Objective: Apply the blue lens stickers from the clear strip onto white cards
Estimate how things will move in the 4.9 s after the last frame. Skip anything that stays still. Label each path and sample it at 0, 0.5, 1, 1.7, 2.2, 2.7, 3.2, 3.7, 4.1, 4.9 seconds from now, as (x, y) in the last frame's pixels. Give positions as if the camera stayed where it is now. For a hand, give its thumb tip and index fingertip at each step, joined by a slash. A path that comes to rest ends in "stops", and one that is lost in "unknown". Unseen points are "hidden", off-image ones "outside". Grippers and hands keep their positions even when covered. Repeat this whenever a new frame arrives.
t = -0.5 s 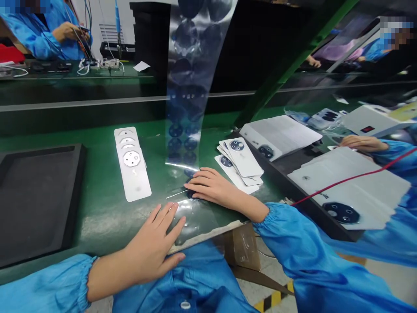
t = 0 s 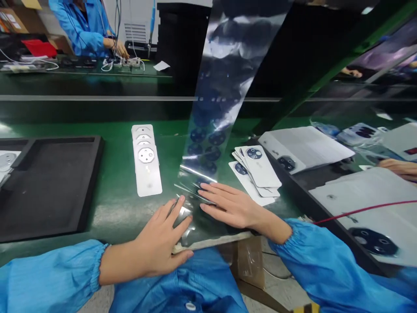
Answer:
white card: (148, 170) (148, 170) (149, 172) (169, 223) (170, 224) (170, 224) (171, 225) (171, 226) (172, 228) (230, 166)
blue lens sticker: (186, 191) (165, 188) (183, 170) (162, 202) (163, 201) (164, 202) (164, 203) (164, 204) (165, 205) (236, 148)
clear strip of blue stickers: (215, 117) (185, 138) stops
left hand: (189, 254)/(192, 219) (166, 193)/(165, 196) (175, 216)/(166, 187) (179, 247)/(183, 229) (179, 250)/(183, 229) (179, 248)/(182, 228) (178, 246)/(183, 226) (179, 247)/(183, 227) (179, 249)/(182, 228) (185, 250)/(178, 206)
right hand: (211, 208)/(201, 210) (174, 178)/(162, 181) (186, 164)/(184, 160) (158, 195)/(160, 196) (161, 193)/(164, 197) (162, 193)/(165, 197) (162, 194)/(165, 197) (163, 194)/(164, 198) (165, 190)/(161, 183) (231, 137)/(231, 139)

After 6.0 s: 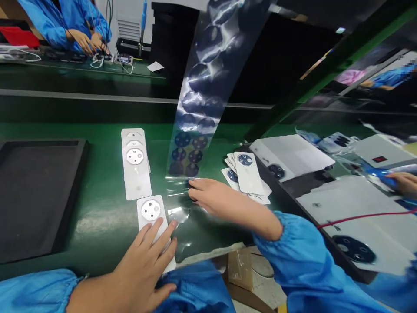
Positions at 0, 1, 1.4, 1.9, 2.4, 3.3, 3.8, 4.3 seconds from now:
white card: (156, 231) (158, 232) (158, 231) (158, 231) (158, 231) (158, 232) (156, 227) (165, 252)
blue lens sticker: (194, 187) (152, 208) (156, 199) (153, 209) (153, 209) (154, 210) (154, 208) (169, 230)
left hand: (172, 284)/(178, 243) (169, 257)/(177, 238) (171, 257)/(178, 236) (172, 256)/(177, 236) (170, 255)/(178, 237) (170, 256)/(178, 237) (169, 250)/(176, 236) (175, 277)/(191, 272)
right hand: (198, 195)/(194, 202) (155, 207)/(157, 205) (162, 194)/(164, 195) (157, 204)/(158, 206) (157, 206)/(159, 206) (154, 211)/(160, 196) (153, 194)/(156, 196) (205, 198)/(189, 182)

